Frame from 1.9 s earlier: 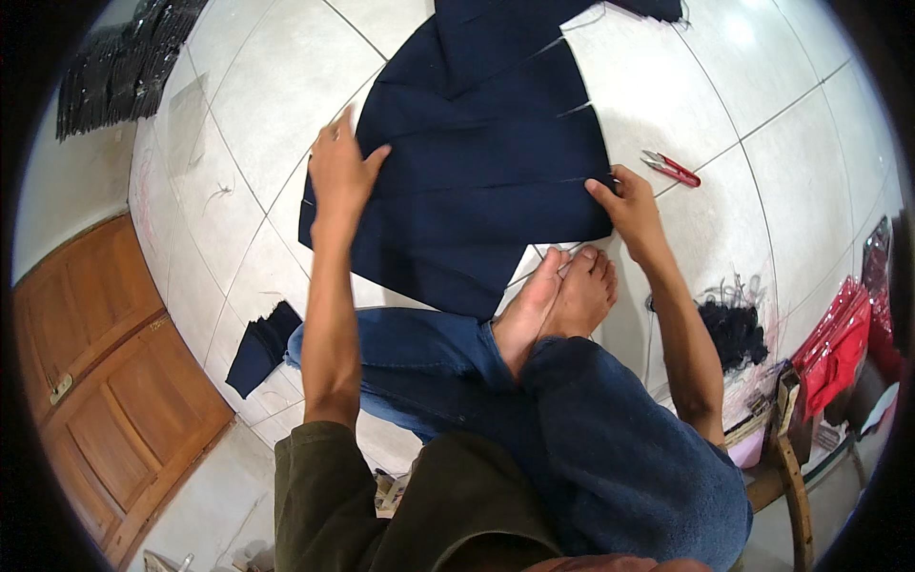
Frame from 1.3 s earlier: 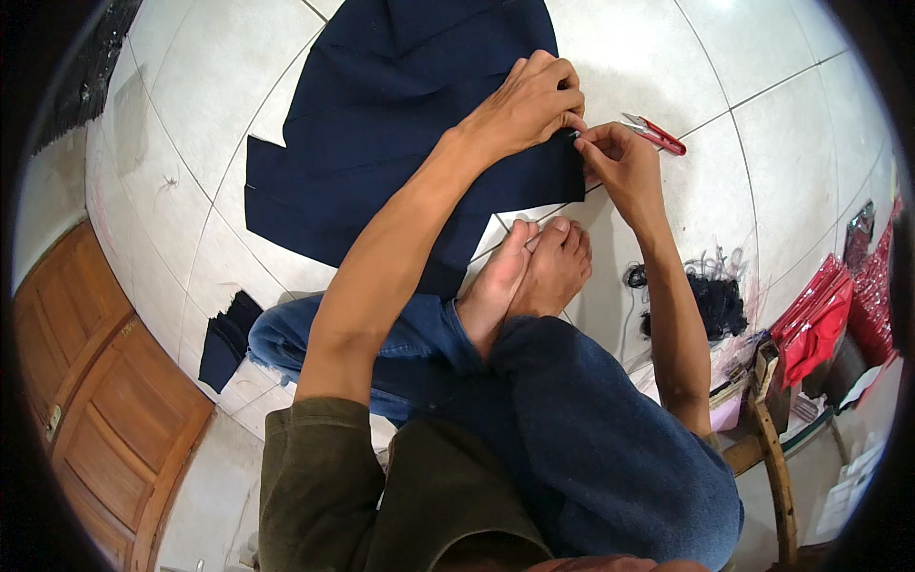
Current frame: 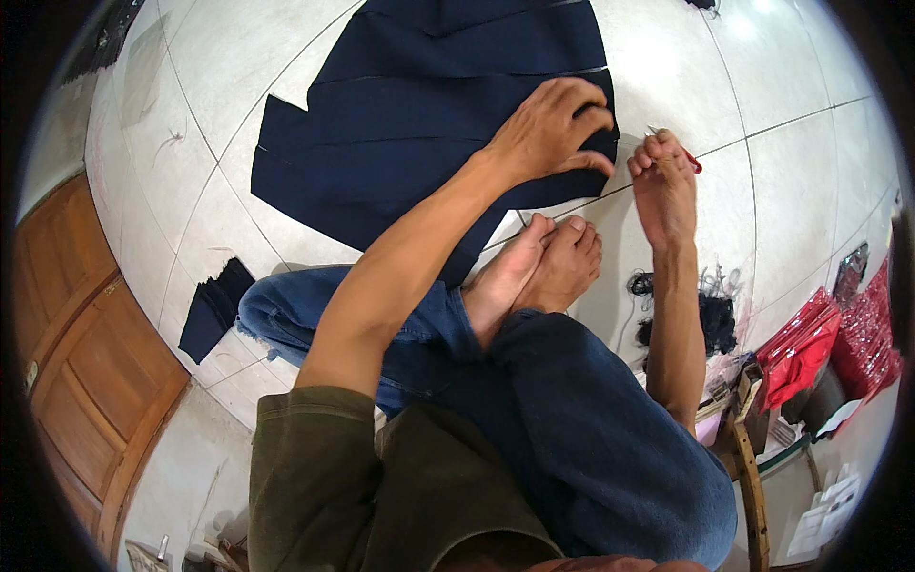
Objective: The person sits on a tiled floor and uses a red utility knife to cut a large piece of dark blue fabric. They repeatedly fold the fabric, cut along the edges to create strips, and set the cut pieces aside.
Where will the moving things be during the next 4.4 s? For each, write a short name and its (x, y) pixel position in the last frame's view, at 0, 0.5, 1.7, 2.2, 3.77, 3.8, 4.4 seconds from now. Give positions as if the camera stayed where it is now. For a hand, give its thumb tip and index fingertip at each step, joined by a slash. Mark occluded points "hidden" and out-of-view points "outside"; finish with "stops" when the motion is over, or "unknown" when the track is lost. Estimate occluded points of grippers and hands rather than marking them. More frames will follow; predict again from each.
large dark blue fabric piece: (436, 103) (417, 103) (457, 106) (437, 104) (446, 124) (446, 124) (518, 105)
left hand: (612, 155)/(604, 123) (562, 159)/(561, 136) (447, 165)/(435, 139) (550, 161)/(549, 137) (632, 264)/(629, 232) (628, 246)/(620, 212) outside
right hand: (666, 141)/(659, 135) (741, 202)/(737, 197) (766, 174)/(755, 170) (598, 163)/(596, 132) (722, 288)/(721, 282) (719, 285)/(720, 279) (605, 113)/(570, 108)

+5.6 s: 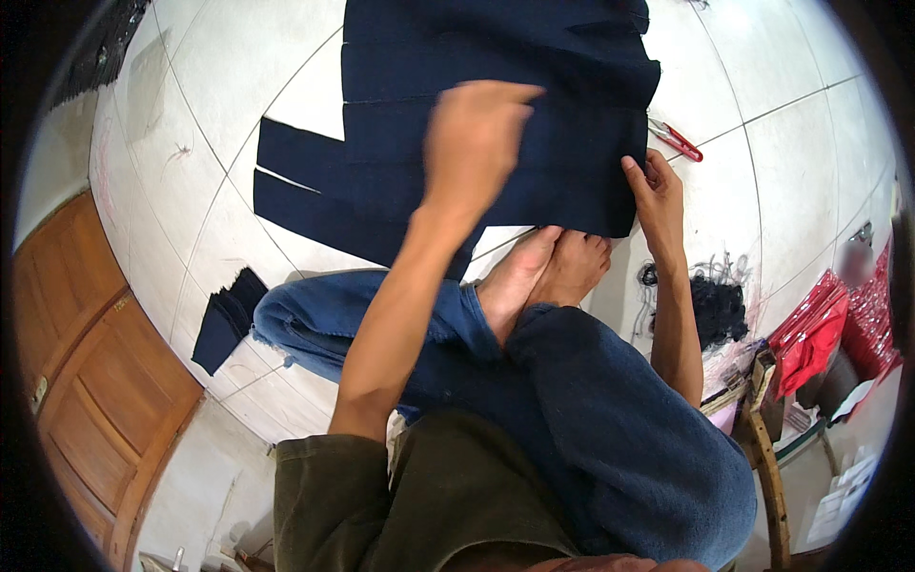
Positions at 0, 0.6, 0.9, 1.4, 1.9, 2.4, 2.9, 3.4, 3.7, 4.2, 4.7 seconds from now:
large dark blue fabric piece: (493, 93) (472, 111) (475, 110) (466, 126) (467, 125) (464, 128) (460, 132) (459, 136) stops
left hand: (523, 120)/(526, 101) (627, 145)/(619, 129) (631, 130)/(621, 114) (623, 113)/(608, 102) (630, 132)/(618, 117) (636, 128)/(626, 117) (631, 123)/(620, 111) (635, 136)/(621, 121) (636, 134)/(620, 118) stops
right hand: (626, 159)/(625, 164) (620, 200)/(624, 203) (635, 177)/(643, 175) (621, 173)/(634, 176) (625, 177)/(629, 173) (638, 163)/(634, 162) (628, 188)/(632, 190) (636, 179)/(631, 176) (628, 176)/(621, 179) (629, 173)/(624, 178) (636, 173)/(628, 171)

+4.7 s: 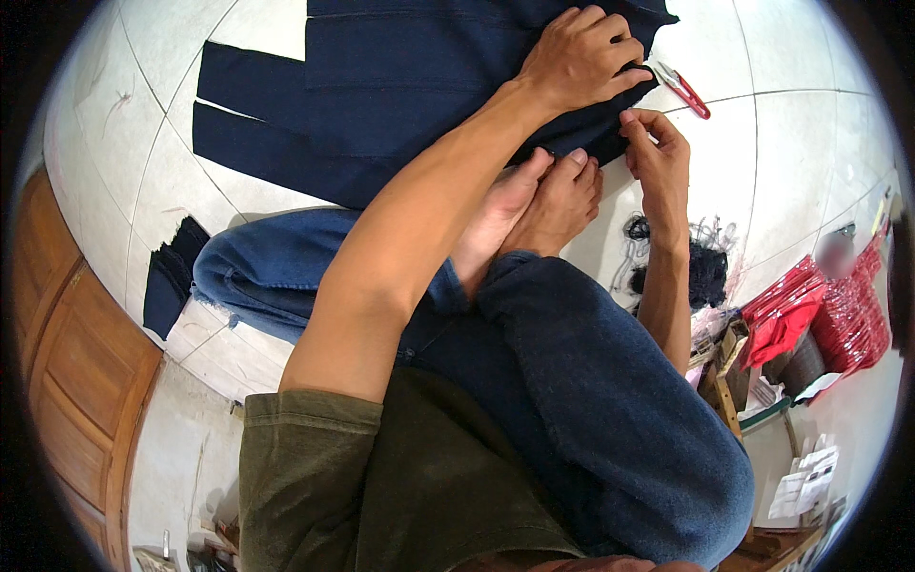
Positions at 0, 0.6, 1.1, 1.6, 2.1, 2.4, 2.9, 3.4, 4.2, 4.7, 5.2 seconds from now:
right hand: (635, 118)/(625, 115) (624, 130)/(628, 135) (621, 122)/(623, 127) (622, 127)/(619, 130) (653, 121)/(637, 122) (647, 121)/(635, 119) (634, 124)/(625, 119) (640, 119)/(633, 122) (619, 125)/(627, 126) (620, 134)/(623, 137) (638, 117)/(626, 117)

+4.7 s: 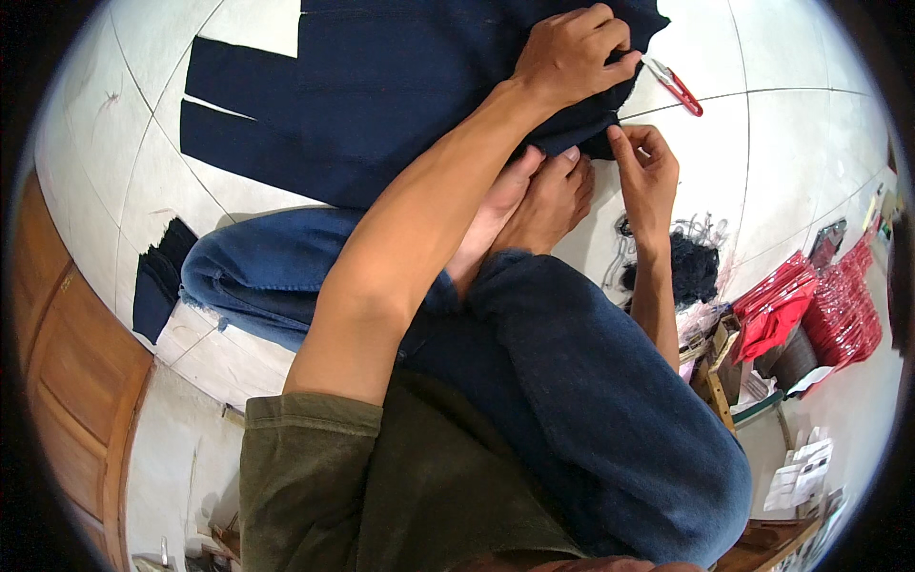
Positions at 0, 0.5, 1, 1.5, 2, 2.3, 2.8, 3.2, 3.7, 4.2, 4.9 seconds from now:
large dark blue fabric piece: (429, 60) (428, 63) (429, 63) (430, 63) (432, 63) (432, 64) (429, 64) (435, 65) (447, 62) (454, 60) (458, 63)
right hand: (612, 130)/(614, 133) (630, 113)/(617, 114) (621, 112)/(615, 114) (622, 112)/(614, 112) (635, 111)/(621, 116) (662, 116)/(644, 114) (624, 116)/(624, 114) (633, 131)/(638, 124) (627, 147)/(637, 143) (691, 147)/(695, 142) (637, 135)/(639, 125)

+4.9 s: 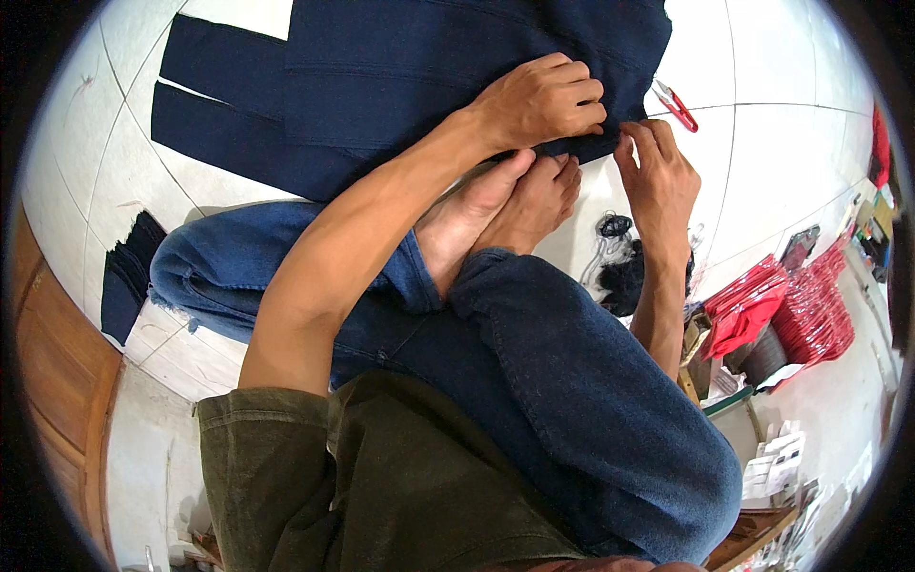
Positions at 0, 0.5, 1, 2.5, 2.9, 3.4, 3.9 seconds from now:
large dark blue fabric piece: (450, 54) (451, 55) (448, 46) (457, 8) outside (455, 17) (449, 10)
left hand: (593, 133)/(592, 116) (578, 130)/(579, 115) (570, 131)/(578, 96) (485, 112)/(501, 63) (481, 92)/(492, 42) (461, 73)/(387, 32) (460, 74)/(381, 34)
right hand: (626, 140)/(630, 130) (636, 153)/(633, 151) (663, 145)/(650, 154) (636, 164)/(631, 154) (685, 214)/(697, 238) (632, 166)/(660, 191) (721, 211)/(727, 224)

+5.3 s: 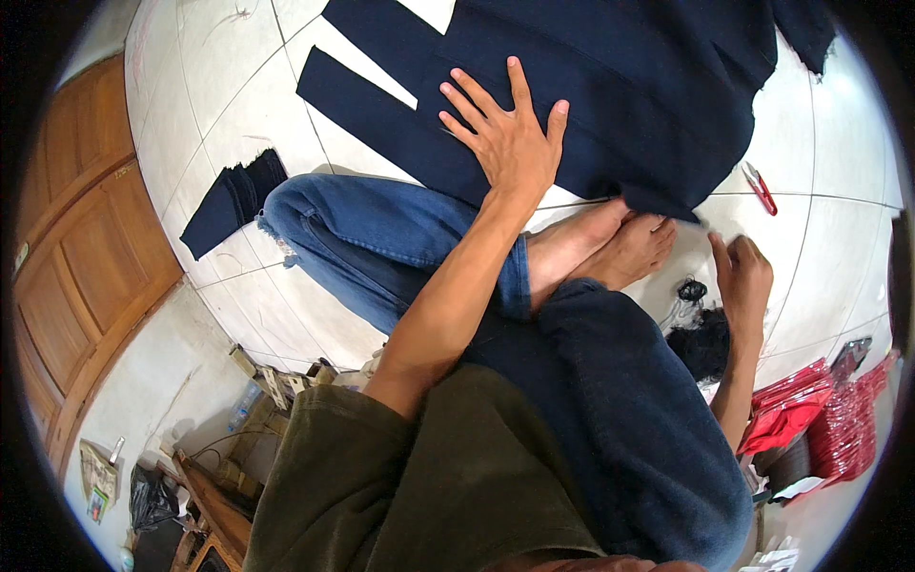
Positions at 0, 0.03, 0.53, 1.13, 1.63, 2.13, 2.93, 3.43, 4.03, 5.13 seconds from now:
large dark blue fabric piece: (600, 69) (599, 68) (601, 75) (604, 73) (611, 81) (615, 76) (614, 73) (625, 66) (619, 67) (662, 45)
left hand: (567, 107)/(510, 62) (566, 106)/(509, 61) (568, 107)/(514, 62) (453, 57)/(439, 68) (447, 52)/(438, 65) (567, 108)/(544, 62) (550, 102)/(525, 56) (486, 79)/(489, 71) (576, 124)/(582, 113) (548, 104)/(521, 80)
right hand: (721, 238)/(734, 246) (724, 244)/(738, 257) (781, 285)/(784, 308) (704, 209)/(718, 226) (724, 234)/(735, 262) (763, 218)/(743, 247) (775, 238)/(756, 261) (794, 218)/(777, 241) (796, 216)/(780, 240) (815, 287)/(793, 320)

